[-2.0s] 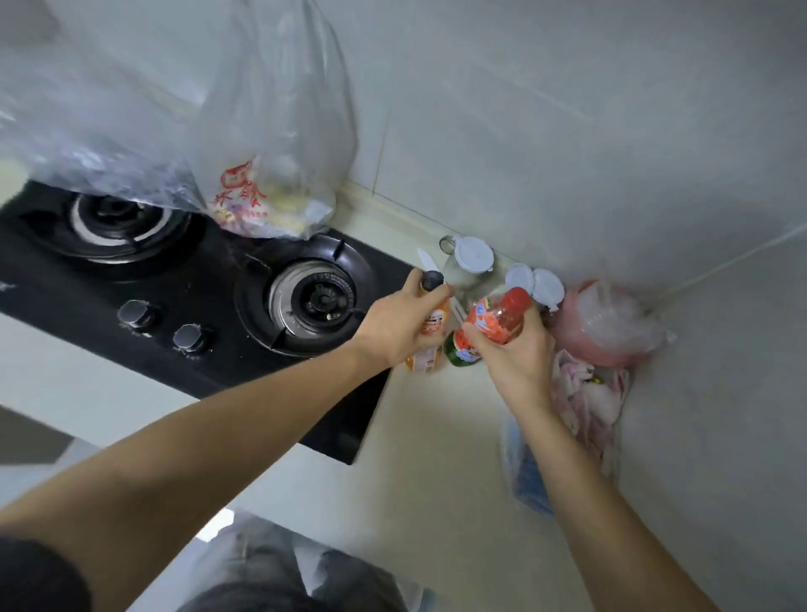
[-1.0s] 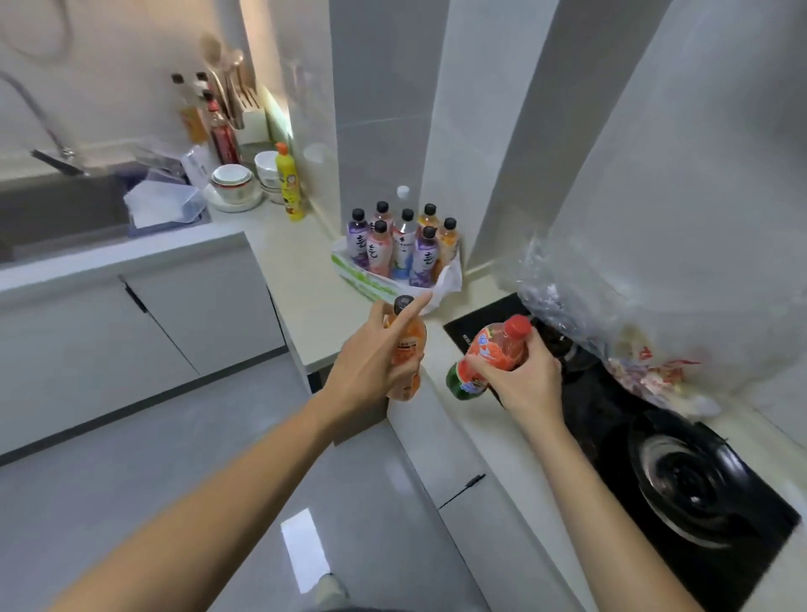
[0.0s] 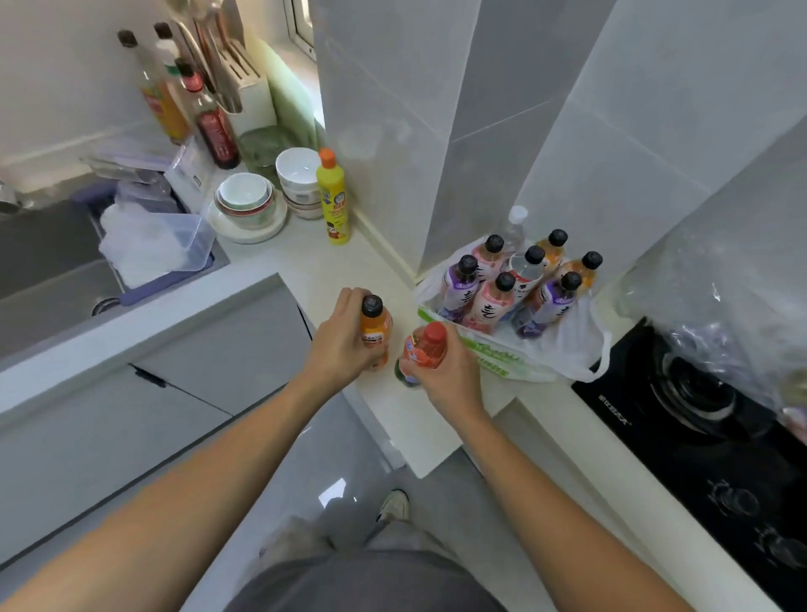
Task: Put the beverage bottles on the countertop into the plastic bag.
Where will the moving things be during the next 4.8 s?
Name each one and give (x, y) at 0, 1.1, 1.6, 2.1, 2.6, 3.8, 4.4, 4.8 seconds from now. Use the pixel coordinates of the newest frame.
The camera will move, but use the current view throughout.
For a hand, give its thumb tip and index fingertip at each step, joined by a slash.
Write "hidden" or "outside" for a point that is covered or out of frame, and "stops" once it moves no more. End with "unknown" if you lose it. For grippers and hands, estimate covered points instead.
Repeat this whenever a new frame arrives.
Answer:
orange drink bottle with black cap: (375, 332) hidden (363, 279) (363, 279) (363, 279) (448, 283) (539, 312) (530, 325)
red drink bottle with red cap: (422, 352) (385, 304) (385, 304) (385, 304) (385, 304) (495, 326) (575, 327) (566, 335)
white plastic bag with green print, holding bottles: (517, 326) (517, 326) (503, 324) (502, 336) (517, 324) stops
left hand: (384, 350)/(375, 310) (370, 289)/(370, 239) (470, 358)/(478, 328) (474, 340)/(448, 356) (424, 322)/(428, 306) (461, 301)/(463, 264) (544, 324)/(542, 292) (535, 342)/(536, 284)
right hand: (397, 365)/(425, 336) (402, 343)/(439, 315) (499, 356)/(514, 335) (538, 363)/(549, 371) (462, 343)/(469, 327) (472, 325)/(511, 303) (559, 333)/(585, 311) (550, 345)/(572, 323)

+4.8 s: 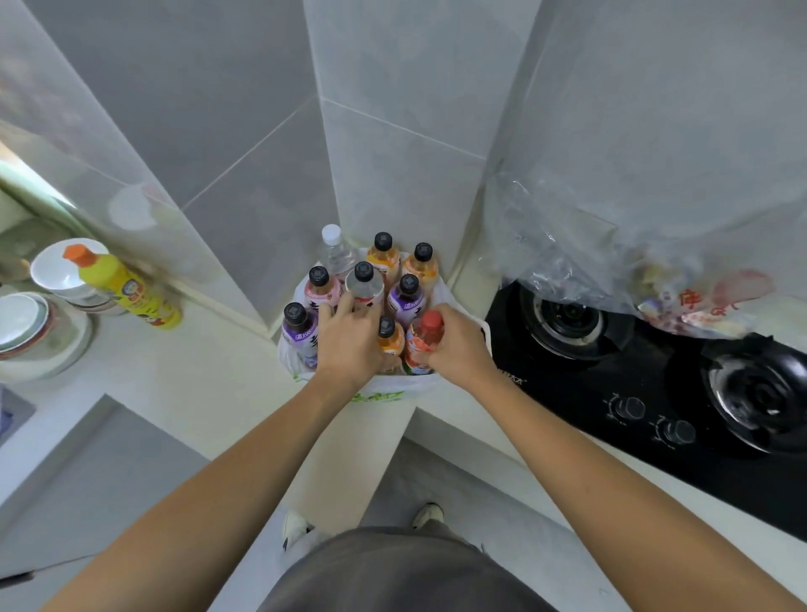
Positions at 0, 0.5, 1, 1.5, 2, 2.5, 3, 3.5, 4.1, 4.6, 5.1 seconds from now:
white plastic bag with green print, holding bottles: (381, 356) (381, 356) (381, 356) (367, 350) (355, 347) (356, 347) (347, 347) (344, 349) (340, 340) (331, 334) (307, 375)
left hand: (397, 361)/(377, 301) (381, 350)/(369, 310) (266, 309)/(277, 330) (284, 305)/(300, 320) (291, 300)/(292, 319) (294, 306)/(290, 315) (256, 271)/(263, 275) (291, 282)/(281, 290) (312, 230)/(300, 249) (299, 182)/(302, 164) (305, 176)/(311, 167)
right hand: (412, 359)/(426, 327) (406, 358)/(426, 317) (438, 312)/(450, 303) (470, 330)/(464, 344) (440, 292)/(430, 303) (442, 297)/(433, 307) (453, 288)/(439, 298) (452, 289)/(439, 295) (437, 224)/(427, 230) (430, 191)/(416, 204) (441, 214)/(419, 228)

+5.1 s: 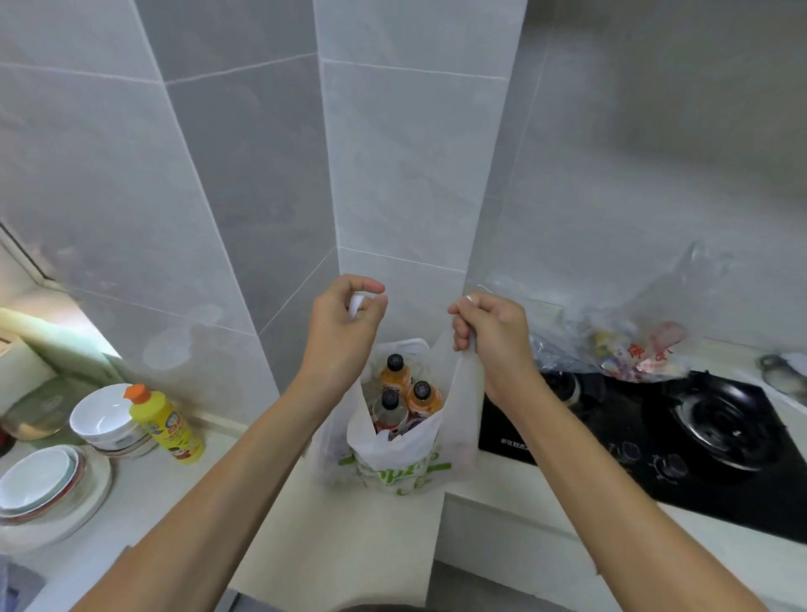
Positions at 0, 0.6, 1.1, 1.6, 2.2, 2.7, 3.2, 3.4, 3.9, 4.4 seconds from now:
white plastic bag with green print, holding bottles: (397, 429) outside outside outside outside outside outside outside outside outside
left hand: (379, 294)/(383, 288) (740, 383)/(737, 381) outside outside outside outside outside outside outside outside
right hand: (460, 307)/(450, 317) outside/(806, 455) outside outside outside outside outside outside outside outside

